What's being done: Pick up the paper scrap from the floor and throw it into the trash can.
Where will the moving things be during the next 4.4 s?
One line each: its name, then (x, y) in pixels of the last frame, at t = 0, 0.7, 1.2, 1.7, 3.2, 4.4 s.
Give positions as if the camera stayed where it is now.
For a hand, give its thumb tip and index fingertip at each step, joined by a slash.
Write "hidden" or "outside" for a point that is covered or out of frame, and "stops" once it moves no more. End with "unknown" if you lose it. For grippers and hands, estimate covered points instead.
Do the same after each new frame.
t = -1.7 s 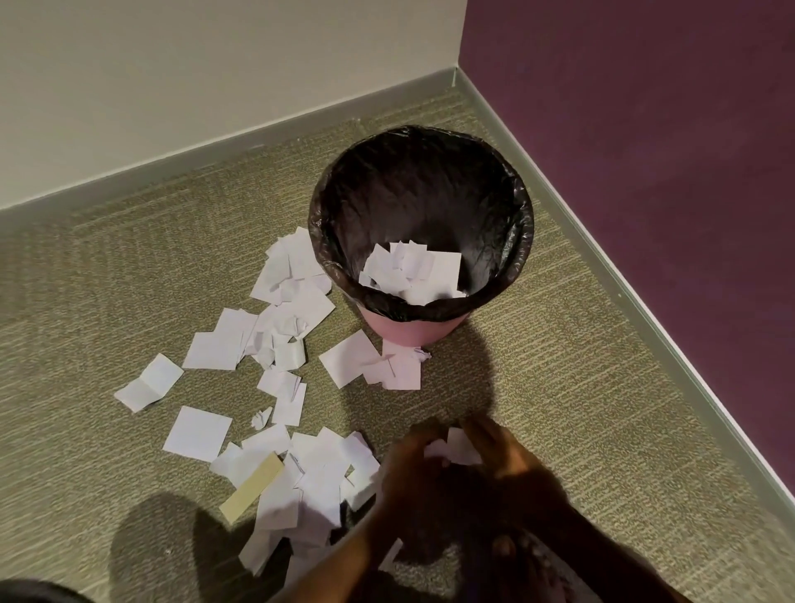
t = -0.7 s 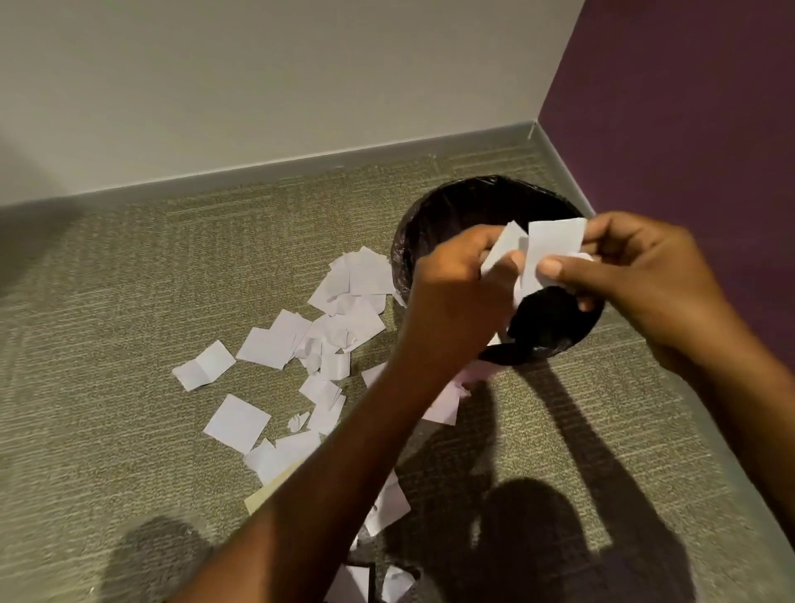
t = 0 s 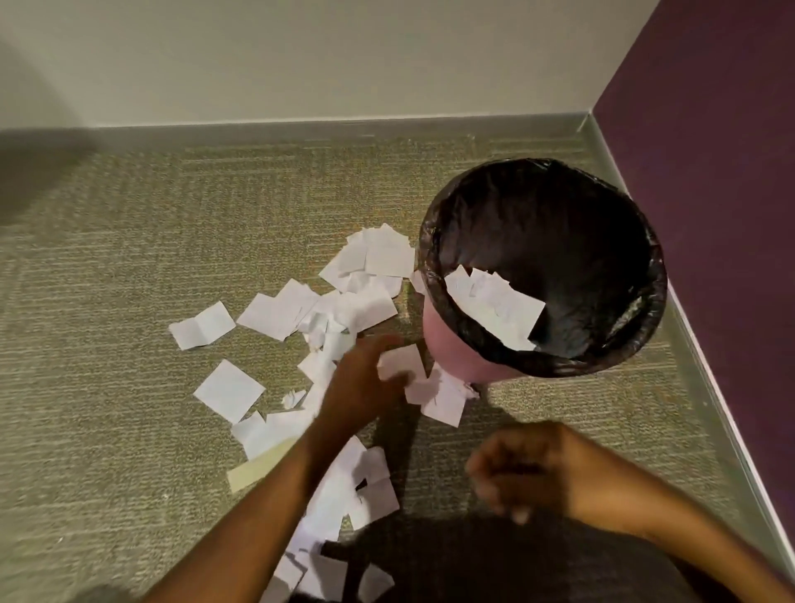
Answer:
white paper square: (400, 364) (411, 366) (417, 368) (418, 369) (484, 234) hidden
torn white paper scraps: (445, 397) (444, 395) (445, 395) (441, 393) (546, 282) hidden
tan paper strip: (260, 466) (260, 466) (260, 466) (260, 466) (260, 466) (278, 450)
left hand: (413, 374)/(404, 343) (411, 395)/(414, 358) (421, 392)/(405, 349) (414, 386)/(409, 357) (493, 266)/(489, 218) (300, 466)/(271, 429)
right hand: (477, 505)/(475, 480) (450, 405)/(454, 405) (455, 425)/(455, 428) (448, 394)/(456, 393) (563, 268)/(562, 232) (342, 459)/(334, 441)

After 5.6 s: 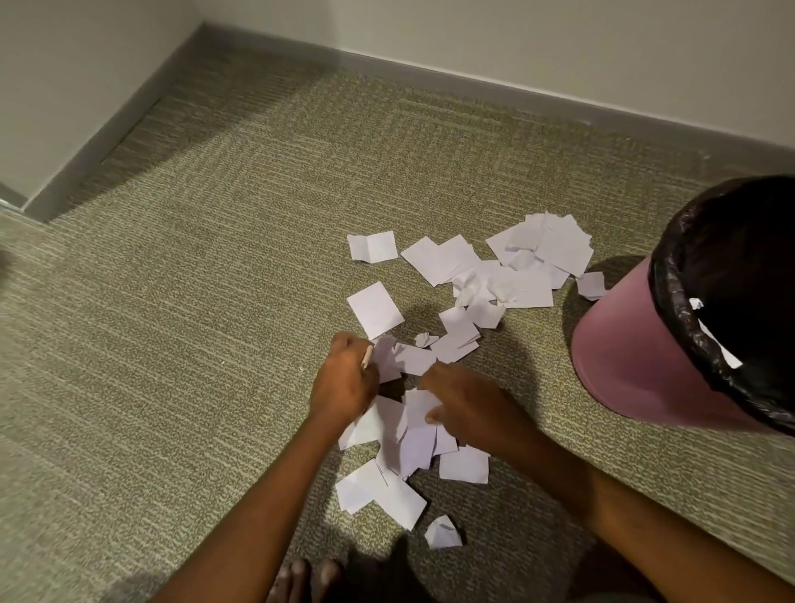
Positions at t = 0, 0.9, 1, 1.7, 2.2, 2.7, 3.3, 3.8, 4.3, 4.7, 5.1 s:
tan paper strip: (368, 357) (373, 347) (368, 342) (505, 246) (765, 244) (777, 239) hidden hidden hidden hidden hidden
bunch of large white paper scraps: (421, 413) (470, 391) (478, 381) (600, 260) outside (775, 343) hidden hidden hidden hidden hidden
bunch of white paper scraps: (376, 429) (376, 429) (376, 429) (376, 429) (376, 429) (376, 429) (376, 429) (421, 422) (414, 417) (388, 392) (387, 384)
folded white paper scrap: (465, 465) (465, 465) (465, 465) (465, 465) (465, 465) (465, 465) (465, 465) (462, 463) (457, 450) (456, 446) (452, 442)
left hand: (369, 362)/(368, 361) (382, 355)/(373, 359) (387, 352)/(373, 363) (552, 271)/(541, 274) (781, 279)/(769, 272) outside/(769, 271) (506, 326)/(495, 325) (442, 464)/(426, 392) (411, 426)/(422, 385) (383, 386)/(399, 361) (391, 380)/(385, 357)
right hand: (428, 421)/(425, 392) (470, 391)/(480, 378) (477, 377)/(486, 365) (604, 254)/(608, 230) outside outside (603, 424)/(604, 396) (467, 496)/(465, 428) (463, 473)/(466, 444) (483, 458)/(479, 459) (475, 461)/(471, 462)

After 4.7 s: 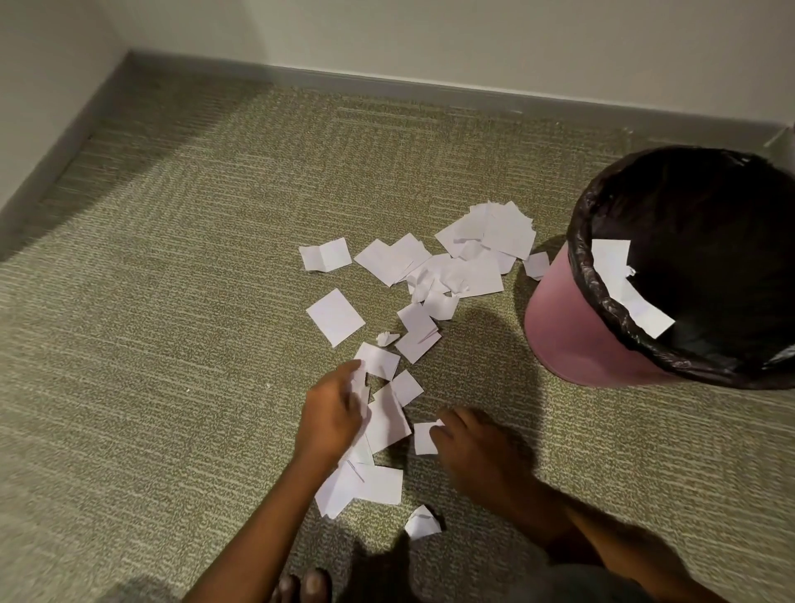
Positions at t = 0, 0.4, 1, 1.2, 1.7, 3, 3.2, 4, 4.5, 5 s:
bunch of white paper scraps: (359, 395) (357, 388) (388, 369) (399, 339) (531, 203) hidden hidden hidden hidden hidden
folded white paper scrap: (427, 438) (424, 434) (452, 378) (452, 347) (616, 203) hidden hidden hidden hidden hidden
bunch of white paper scraps: (352, 485) (352, 485) (352, 485) (352, 485) (352, 485) (352, 485) (352, 485) (341, 455) (344, 462) (349, 466)
white scraps with crumpled piece: (422, 522) (422, 522) (422, 522) (422, 522) (422, 522) (422, 522) (422, 522) (422, 522) (422, 522) (402, 536)
left hand: (347, 391)/(360, 364) (354, 383)/(345, 362) (392, 363)/(371, 374) (411, 338)/(400, 327) (562, 182)/(560, 180) (425, 281)/(439, 293) (372, 344)/(381, 352) (341, 455)/(337, 433) (340, 470)/(338, 452) (358, 494)/(340, 468)
right hand: (452, 445)/(449, 447) (445, 449)/(441, 450) (462, 375)/(460, 380) (456, 344)/(456, 337) (603, 222)/(594, 191) (584, 290)/(550, 272) (447, 348)/(445, 329) (380, 517)/(371, 464) (408, 513)/(403, 480) (420, 570)/(401, 532)

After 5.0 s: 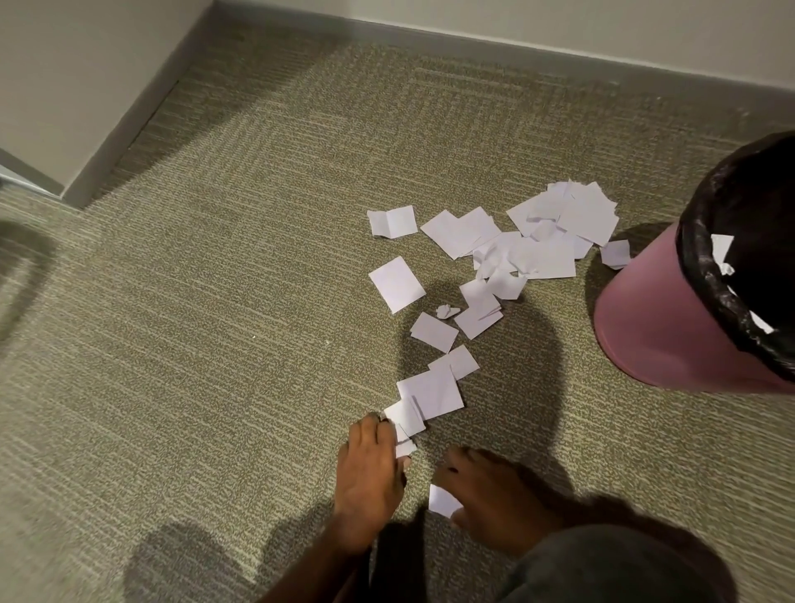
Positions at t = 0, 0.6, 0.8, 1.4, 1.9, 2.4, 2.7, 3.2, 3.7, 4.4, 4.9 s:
bunch of white paper scraps: (400, 429) (394, 415) (438, 397) (745, 222) outside hidden hidden hidden hidden hidden hidden
white scraps with crumpled piece: (445, 501) (470, 467) (498, 398) (790, 205) hidden hidden hidden hidden hidden hidden hidden
stack of white paper scraps: (431, 393) (431, 393) (431, 393) (431, 393) (431, 393) (431, 393) (432, 395) (427, 401) (427, 340) (437, 366) (430, 348)
left hand: (406, 456)/(391, 429) (390, 418)/(396, 411) (423, 396)/(441, 388) (752, 130)/outside (783, 130)/(781, 218) (455, 364)/(433, 355) (424, 435)/(415, 377) (410, 406)/(409, 387) (408, 348)/(414, 339) (427, 360)/(432, 338) (419, 351)/(416, 340)
right hand: (463, 535)/(447, 497) (473, 480)/(457, 459) (486, 417)/(485, 385) outside outside (650, 293)/(642, 267) (509, 337)/(515, 314) (464, 383)/(461, 353) (459, 390)/(456, 360) (492, 376)/(488, 373) (497, 375)/(497, 374)

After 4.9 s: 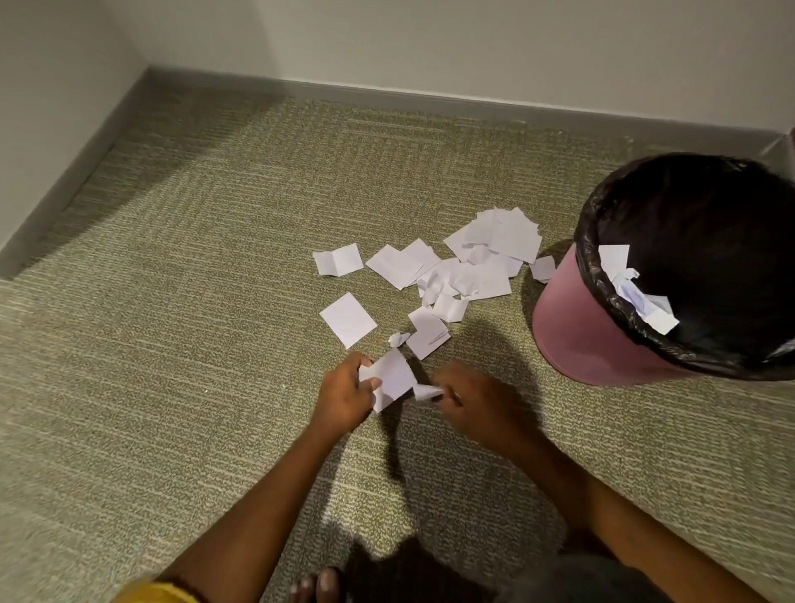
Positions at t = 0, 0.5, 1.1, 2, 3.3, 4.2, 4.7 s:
stack of white paper scraps: (388, 378) (449, 298) (700, 258) hidden hidden hidden hidden
small white paper scrap: (427, 392) (480, 324) hidden hidden hidden hidden hidden
white paper square: (348, 320) (348, 320) (348, 320) (348, 320) (354, 317) (346, 303) (415, 327)
bunch of folded white scraps: (427, 333) (427, 333) (427, 333) (427, 333) (421, 317) (446, 298) (454, 313)
left hand: (374, 382)/(370, 372) (447, 313)/(444, 291) (626, 284)/(648, 222) (401, 313)/(408, 288) (364, 344)/(337, 308) (342, 314)/(336, 313) (405, 337)/(402, 324)
right hand: (450, 395)/(449, 394) (486, 327)/(492, 323) (719, 290)/(780, 220) (521, 294)/(512, 281) (435, 351)/(437, 324) (452, 305)/(451, 310) (459, 317)/(460, 313)

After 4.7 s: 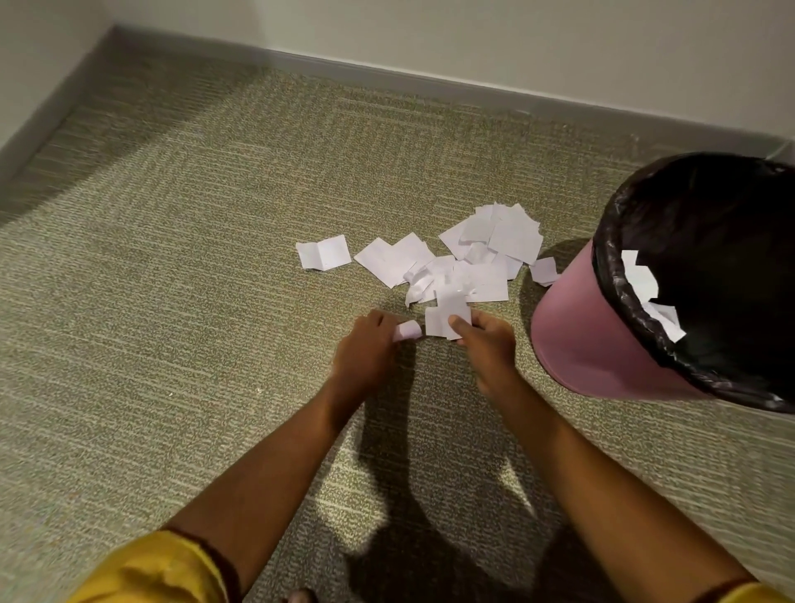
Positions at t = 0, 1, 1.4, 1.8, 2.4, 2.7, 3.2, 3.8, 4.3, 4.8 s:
white paper square: (407, 331) (555, 187) outside hidden hidden hidden hidden hidden hidden hidden
bunch of folded white scraps: (448, 316) (562, 238) (765, 222) hidden hidden hidden hidden hidden hidden hidden
creased white paper scrap: (323, 254) (323, 254) (323, 254) (323, 254) (323, 254) (323, 254) (336, 254) (370, 231) (389, 248) (385, 248)
crumpled white paper scraps: (431, 281) (431, 281) (431, 281) (431, 281) (431, 281) (431, 281) (419, 279) (423, 277) (455, 292) (463, 295)
left hand: (395, 340)/(392, 326) (516, 235)/(548, 215) (685, 232)/(700, 211) (736, 247)/(737, 212) (387, 155)/(388, 152) (351, 230)/(341, 213) (334, 276)/(319, 244) (374, 243)/(371, 236) (385, 273)/(382, 235) (381, 257)/(373, 238)
right hand: (454, 320)/(455, 316) (538, 258)/(541, 231) (734, 242)/(751, 193) (786, 241)/outside (560, 160)/(564, 130) (458, 208)/(462, 190) (417, 302)/(408, 264) (423, 285)/(417, 283) (479, 289)/(467, 285) (480, 302)/(472, 290)

